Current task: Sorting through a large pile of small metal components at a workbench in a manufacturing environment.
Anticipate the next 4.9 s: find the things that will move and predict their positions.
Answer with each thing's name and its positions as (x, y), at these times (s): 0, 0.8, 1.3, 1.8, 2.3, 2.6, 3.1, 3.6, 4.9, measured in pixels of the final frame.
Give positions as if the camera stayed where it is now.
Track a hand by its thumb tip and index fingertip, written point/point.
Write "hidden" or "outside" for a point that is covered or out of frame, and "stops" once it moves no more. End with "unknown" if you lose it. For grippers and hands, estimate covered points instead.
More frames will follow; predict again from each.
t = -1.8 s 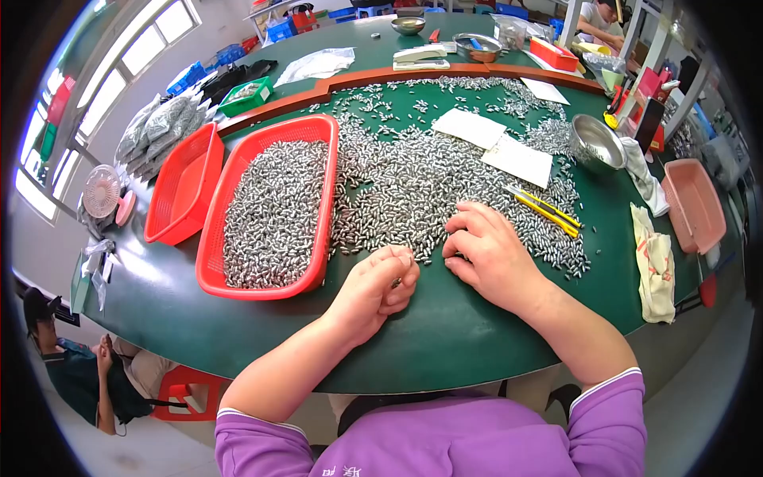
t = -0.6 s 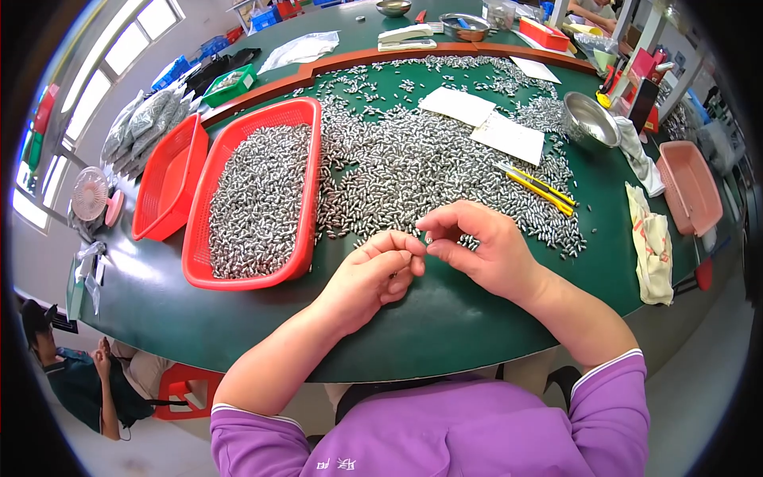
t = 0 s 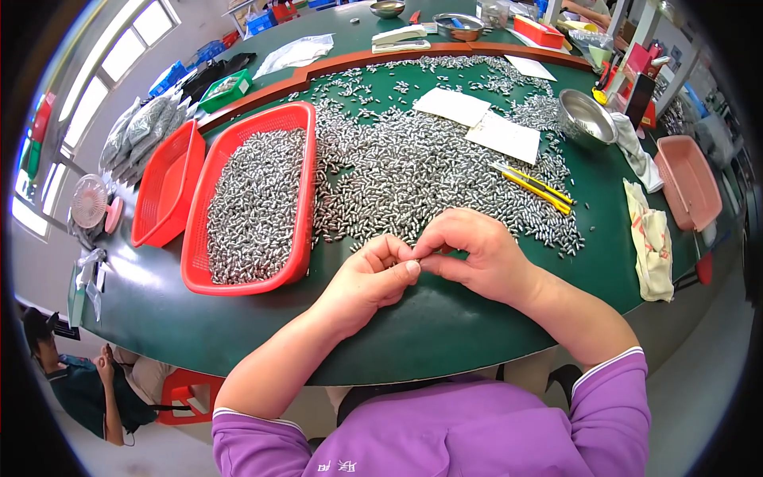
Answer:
left hand: (415, 263)/(410, 259) (405, 255)/(414, 258) (410, 260)/(412, 261) (404, 251)/(410, 254) (408, 258)/(411, 260) (402, 257)/(405, 258) (396, 257)/(400, 258) (391, 251)/(397, 238) (400, 255)/(423, 237)
right hand: (425, 264)/(423, 255) (428, 259)/(428, 250) (426, 257)/(418, 247) (429, 257)/(422, 245) (426, 266)/(418, 254) (424, 265)/(420, 257) (419, 268)/(416, 257) (608, 86)/(609, 89) (421, 262)/(421, 252)

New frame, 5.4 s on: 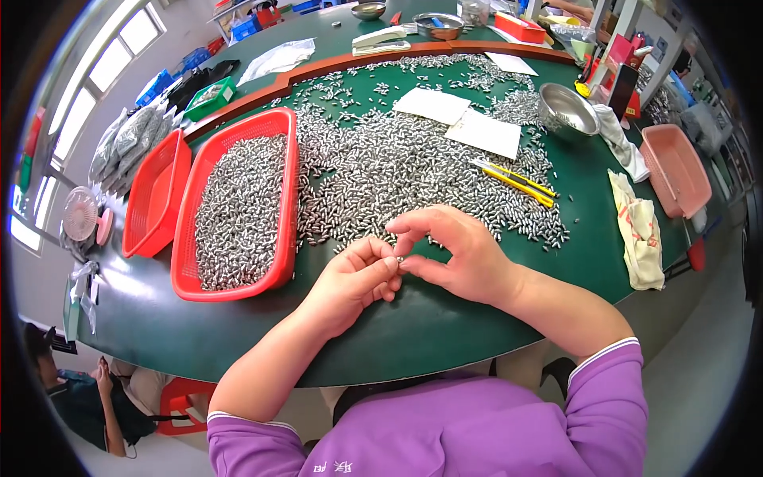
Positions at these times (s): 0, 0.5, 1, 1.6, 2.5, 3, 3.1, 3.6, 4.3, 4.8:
left hand: (390, 259)/(391, 259) (392, 261)/(393, 259) (386, 253)/(392, 255) (390, 257)/(397, 264) (369, 241)/(395, 223) (377, 249)/(401, 227) (380, 248)/(401, 229) (389, 255)/(393, 255) (393, 258)/(399, 257) (361, 226)/(406, 229)
right hand: (408, 263)/(394, 229) (412, 258)/(391, 220) (407, 254)/(400, 231) (406, 264)/(404, 256) (439, 225)/(423, 218) (410, 261)/(403, 249) (409, 258)/(405, 248) (405, 250)/(398, 248) (407, 252)/(401, 250) (404, 241)/(394, 235)

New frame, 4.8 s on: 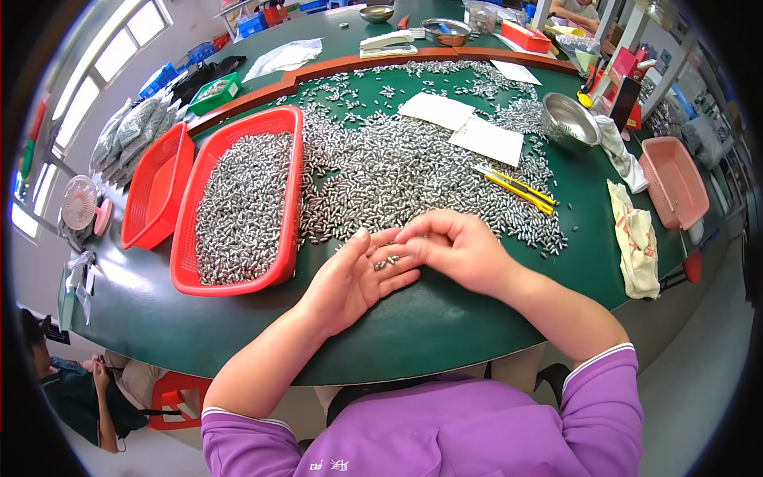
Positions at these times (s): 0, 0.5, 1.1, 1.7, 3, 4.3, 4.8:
left hand: (364, 227)/(408, 232) (384, 248)/(411, 236) (397, 266)/(398, 266) (392, 263)/(396, 267) (394, 265)/(397, 268) (389, 266)/(388, 263) (389, 268)/(391, 266)
right hand: (407, 244)/(396, 238) (408, 266)/(409, 256) (411, 266)/(407, 263) (407, 265)/(404, 264) (406, 265)/(399, 262) (405, 278)/(396, 260) (406, 276)/(400, 261)

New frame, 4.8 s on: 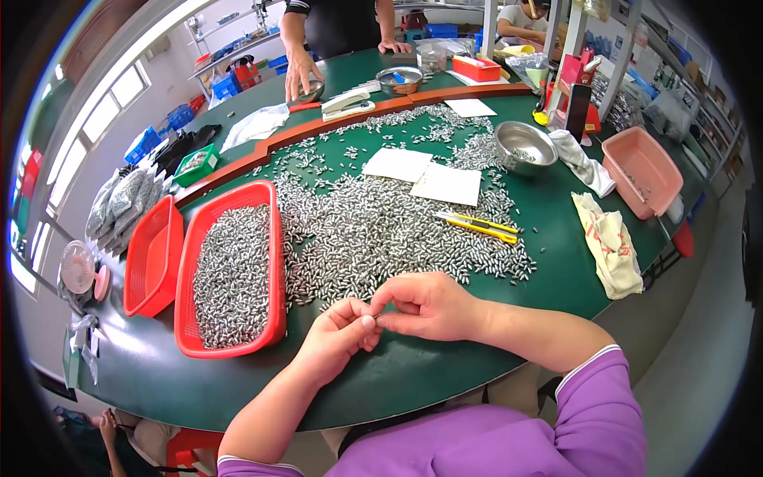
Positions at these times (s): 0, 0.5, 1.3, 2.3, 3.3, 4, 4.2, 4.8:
left hand: (367, 319)/(370, 316) (372, 318)/(372, 316) (374, 321)/(372, 317) (376, 320)/(378, 322) (375, 318)/(376, 315) (376, 319)/(376, 315) (371, 321)/(374, 314) (379, 324)/(389, 319)
right hand: (383, 324)/(376, 312) (386, 319)/(381, 309) (386, 324)/(381, 314) (387, 327)/(380, 316) (387, 319)/(378, 311) (383, 320)/(369, 312) (379, 318)/(366, 313) (399, 283)/(389, 295)

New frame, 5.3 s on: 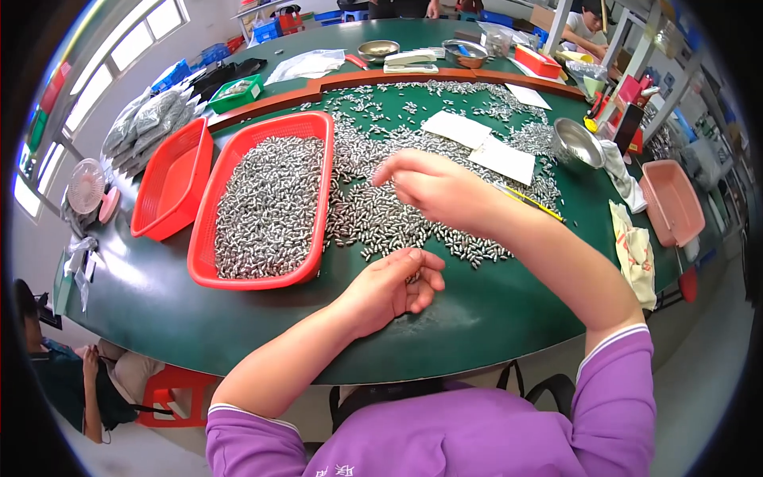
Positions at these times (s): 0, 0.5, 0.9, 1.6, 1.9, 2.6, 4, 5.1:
handful of small metal components: (412, 278) (418, 266) (434, 263) hidden hidden hidden hidden hidden
left hand: (415, 257)/(439, 268) (409, 277)/(436, 234) (433, 266)/(453, 227) (441, 275)/(443, 278) (441, 269)/(443, 277) (432, 264)/(442, 273) (436, 269)/(438, 269) (437, 277)/(439, 278)
right hand: (398, 183)/(376, 186) (429, 181)/(420, 167) (456, 264)/(456, 252) (457, 274)/(454, 264) (458, 273)/(450, 240) (466, 262)/(456, 257) (452, 277)/(449, 262) (451, 279)/(449, 260)

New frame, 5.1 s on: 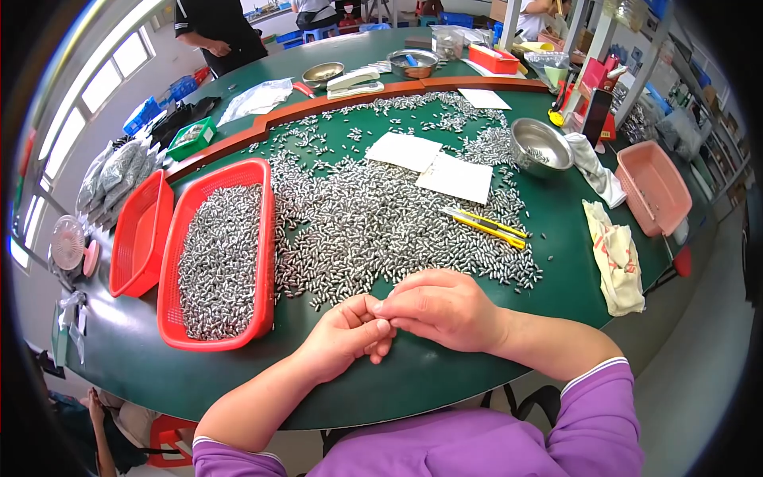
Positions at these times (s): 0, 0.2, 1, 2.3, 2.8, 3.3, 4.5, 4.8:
yellow utility knife: (489, 228) (489, 228) (489, 228) (440, 308) (419, 328) (420, 333) (424, 337) (454, 256)
left hand: (383, 319)/(387, 318) (375, 304)/(383, 308) (367, 293)/(380, 300) (367, 323)/(359, 314) (369, 319)/(367, 309) (370, 322)/(366, 316) (369, 322)/(362, 321) (374, 320)/(367, 315)
right hand: (394, 322)/(384, 307) (398, 304)/(387, 288) (403, 296)/(390, 282) (430, 311)/(410, 281) (411, 330)/(400, 311) (410, 331)/(401, 312) (403, 330)/(392, 318) (442, 240)/(435, 220)

